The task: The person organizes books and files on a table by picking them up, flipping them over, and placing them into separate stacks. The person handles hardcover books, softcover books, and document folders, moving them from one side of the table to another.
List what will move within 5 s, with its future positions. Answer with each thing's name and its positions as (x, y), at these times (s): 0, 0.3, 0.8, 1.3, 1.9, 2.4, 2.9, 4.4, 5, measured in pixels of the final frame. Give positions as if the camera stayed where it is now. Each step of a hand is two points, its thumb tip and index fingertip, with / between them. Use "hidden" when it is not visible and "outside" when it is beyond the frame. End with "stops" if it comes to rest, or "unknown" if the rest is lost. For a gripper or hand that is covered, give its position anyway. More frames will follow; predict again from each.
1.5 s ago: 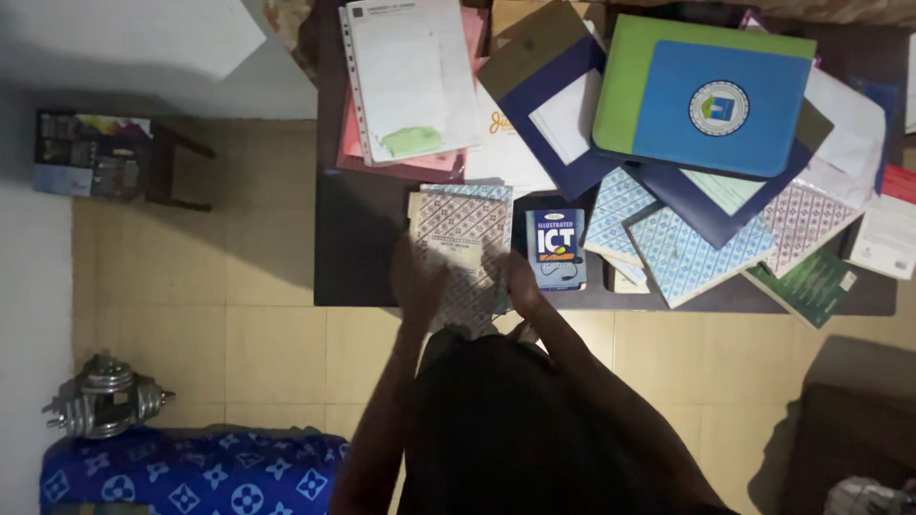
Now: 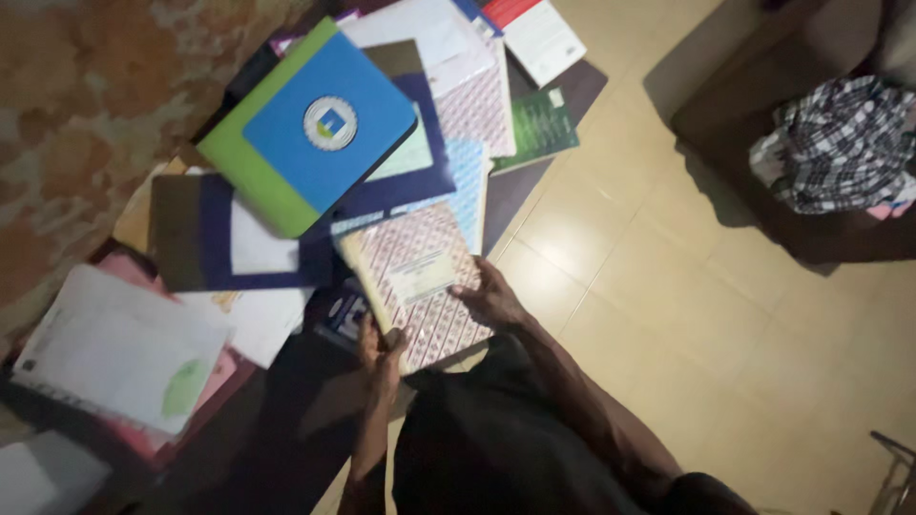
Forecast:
brown patterned hardcover notebook: (419, 283) (536, 188) (574, 79) (562, 87) stops
blue and green zip folder: (308, 126) (308, 126) (308, 126) (308, 126) (322, 127) (371, 156) (384, 176) (132, 356) (120, 345)
white documents in clear sleeves: (123, 348) (123, 348) (123, 348) (123, 348) (123, 348) (144, 335) (177, 388) (279, 440) (285, 451)
pink plastic document folder: (212, 379) (212, 379) (212, 379) (212, 379) (212, 379) (225, 375) (278, 385) (358, 388) (333, 360)
left hand: (405, 333)/(376, 303) (479, 269)/(464, 246) (486, 258)/(475, 250) (467, 251)/(453, 248) (318, 367)/(322, 365) (175, 383)/(121, 410) (213, 438)/(175, 447) (204, 416)/(95, 440) (218, 450)/(149, 499)
right hand: (453, 290)/(453, 257) (568, 199)/(577, 180) (600, 93)/(601, 72) (491, 149)/(485, 125) (372, 165)/(352, 178) (413, 178)/(404, 177) (426, 204)/(425, 197) (239, 354)/(225, 324) (315, 410)/(277, 392)

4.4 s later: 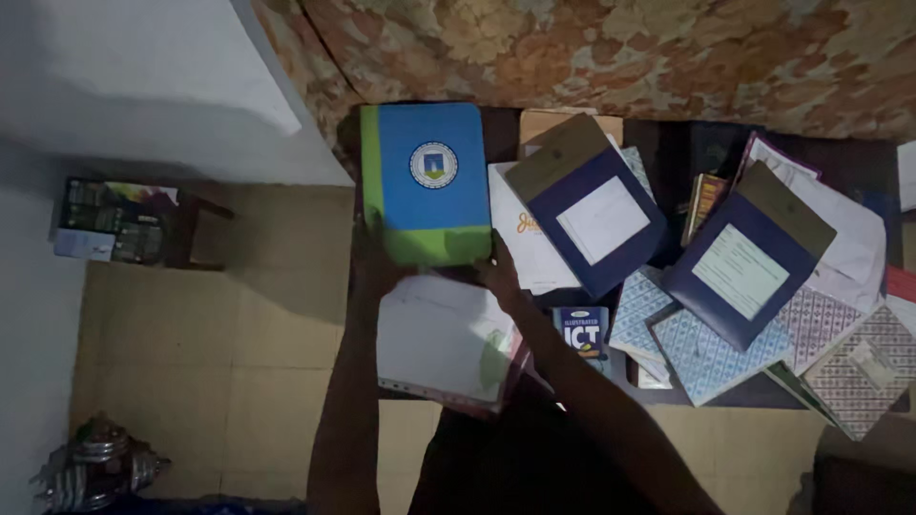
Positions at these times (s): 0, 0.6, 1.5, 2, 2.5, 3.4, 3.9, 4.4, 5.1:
blue patterned hardcover notebook: (716, 352) (716, 352) (716, 352) (716, 352) (716, 352) (716, 352) (782, 371) (727, 335) (757, 358)
blue and green zip folder: (425, 183) (416, 165) stops
white documents in clear sleeves: (444, 340) (436, 350) (390, 356) (380, 291) (395, 274) stops
pink plastic document folder: (512, 369) (518, 332) (465, 406) (472, 372) (455, 216) stops
left hand: (420, 269)/(369, 210) (405, 299)/(350, 279) (406, 403)/(400, 399) (386, 352)/(377, 329) (448, 322)/(431, 307) (604, 362)/(614, 330) (788, 434)/(803, 386) (734, 383)/(719, 354) (710, 381)/(706, 356)
right hand: (474, 256)/(487, 229) (482, 351)/(479, 313) (509, 367)/(507, 342) (609, 332)/(604, 315) (613, 328)/(615, 314) (743, 387)/(753, 377) (784, 402)/(773, 384) (779, 385)/(771, 365) (815, 404)/(807, 387)

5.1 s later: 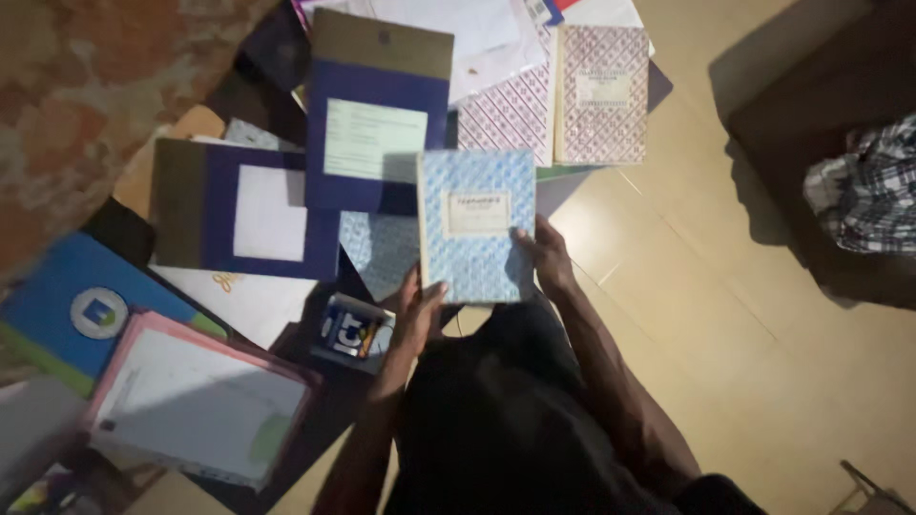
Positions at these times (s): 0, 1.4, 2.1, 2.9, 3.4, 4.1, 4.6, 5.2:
brown patterned hardcover notebook: (601, 94) (563, 123) (555, 107) (558, 98) (607, 118) hidden hidden hidden
blue patterned hardcover notebook: (478, 226) (617, 140) (608, 139) (573, 92) (610, 128) hidden hidden hidden
pink patterned hardcover notebook: (507, 114) (519, 179) (598, 195) (615, 142) (611, 136) (634, 115) (588, 143) (592, 146)
blue patterned hardcover notebook: (379, 252) (379, 252) (379, 252) (379, 252) (379, 252) (379, 252) (420, 241) (482, 171)
left hand: (445, 290)/(438, 264) (510, 199)/(502, 192) (583, 213)/(580, 211) (602, 172)/(569, 139) (603, 148)/(566, 116) (608, 146)/(571, 112) (525, 227)/(487, 204) (510, 169)/(490, 162)
right hand: (520, 238)/(513, 224) (650, 143)/(650, 148) (638, 153)/(632, 159) (642, 150)/(634, 153) (658, 129)/(666, 100) (645, 136)/(644, 115) (616, 138)/(612, 135) (620, 136)/(615, 136)

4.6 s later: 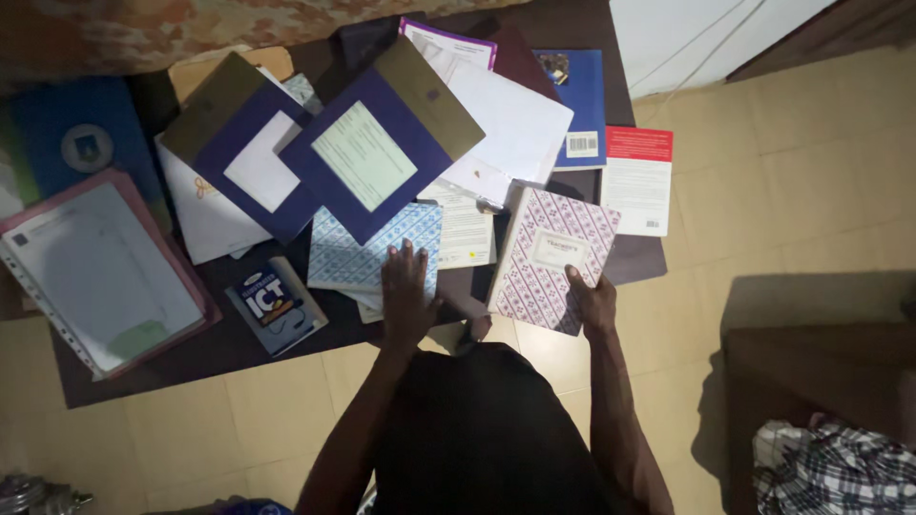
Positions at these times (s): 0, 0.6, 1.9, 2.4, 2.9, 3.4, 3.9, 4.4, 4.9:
pink patterned hardcover notebook: (554, 259) (557, 264) (576, 252) hidden hidden hidden hidden hidden hidden
blue patterned hardcover notebook: (372, 249) (456, 227) (575, 262) (573, 227) (462, 252) (579, 238) (580, 232) (558, 240) (558, 240)
navy and olive folder with white label: (243, 149) (243, 149) (243, 149) (243, 149) (243, 149) (243, 149) (243, 149) (222, 152) (204, 182)
left hand: (444, 294)/(421, 255) (410, 238)/(403, 222) (542, 249)/(515, 195) (520, 245)/(493, 207) (431, 261)/(411, 229) (473, 271)/(474, 251) (380, 242)/(374, 233) (275, 207)/(253, 211) (241, 241)/(224, 225)
right hand: (571, 271)/(573, 266) (575, 271)/(575, 268) (582, 272)/(590, 248) (573, 258)/(579, 232) (479, 255)/(487, 247) (584, 247)/(589, 245) (566, 246)/(622, 229) (378, 228)/(390, 194) (401, 212)/(409, 203)

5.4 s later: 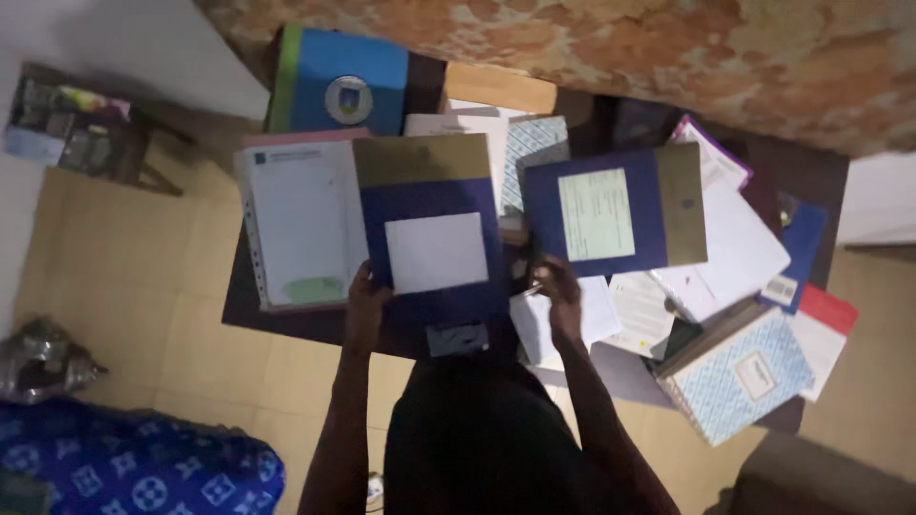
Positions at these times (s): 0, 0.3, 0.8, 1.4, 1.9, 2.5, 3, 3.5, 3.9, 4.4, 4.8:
white documents in clear sleeves: (302, 225) (302, 225) (320, 225) (297, 238) (302, 242) (324, 237) (377, 205) (380, 230) stops
pink plastic document folder: (303, 137) (303, 137) (303, 137) (303, 137) (303, 137) (303, 137) (303, 137) (202, 188) (252, 206) (306, 128) (331, 113)
navy and olive folder with white label: (431, 229) (441, 220) (428, 212) (441, 234) (447, 235) (385, 242) (441, 244) (447, 252) stops
left hand: (391, 289)/(383, 258) (405, 275)/(389, 241) (301, 225)/(231, 190) (257, 222)/(222, 185) (253, 221)/(229, 211) (337, 236)/(331, 227) (379, 222)/(385, 200) (260, 224)/(226, 210) (253, 230)/(238, 213) (251, 123)/(249, 99) (305, 205)/(276, 125)
right hand: (543, 274)/(545, 262) (484, 247)/(490, 226) (457, 269)/(456, 253) (448, 277)/(471, 257) (466, 274)/(478, 258) (420, 279)/(430, 264) (467, 287)/(479, 275) (442, 269)/(454, 255) (343, 230)/(363, 205) (376, 159)/(396, 131) (339, 205)/(352, 141)

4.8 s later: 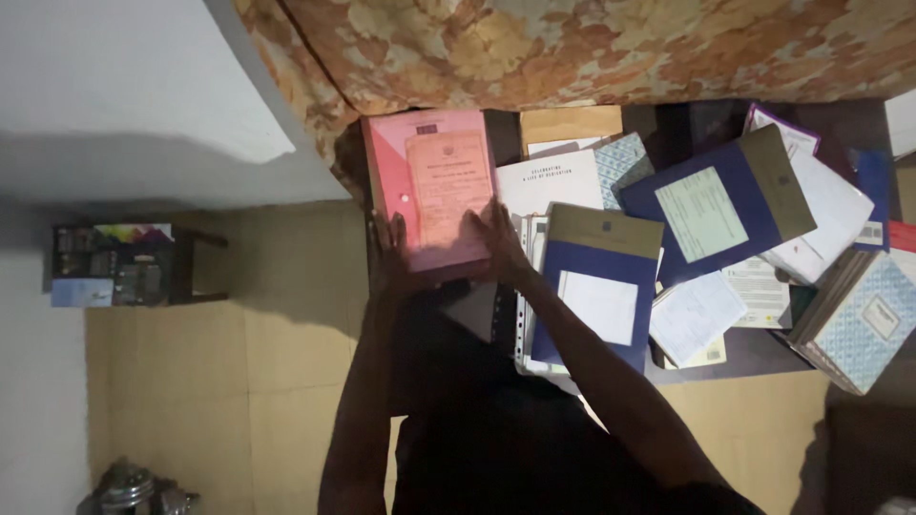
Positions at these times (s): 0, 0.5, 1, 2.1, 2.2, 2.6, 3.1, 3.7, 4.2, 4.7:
white documents in clear sleeves: (527, 286) (527, 286) (527, 286) (527, 286) (527, 286) (527, 286) (527, 286) (527, 286) (527, 286) (592, 305)
pink plastic document folder: (432, 193) (423, 190) (398, 192) stops
navy and olive folder with white label: (597, 288) (597, 288) (595, 294) (611, 293) (613, 295) (595, 288) (493, 223) (447, 195) stops
left hand: (438, 287)/(396, 222) (400, 265)/(387, 221) (503, 309)/(511, 272) (592, 307)/(578, 297) (580, 310)/(566, 300) (534, 310)/(536, 298) (465, 263)/(441, 236) (453, 278)/(420, 222) (481, 286)/(454, 254) (564, 340)/(548, 316)
right hand: (471, 277)/(476, 216) (452, 273)/(468, 218) (652, 296)/(693, 281) (688, 289)/(700, 276) (672, 295)/(683, 277) (634, 304)/(630, 302) (547, 262)/(560, 226) (490, 277)/(487, 230) (523, 287)/(540, 243) (630, 327)/(639, 313)

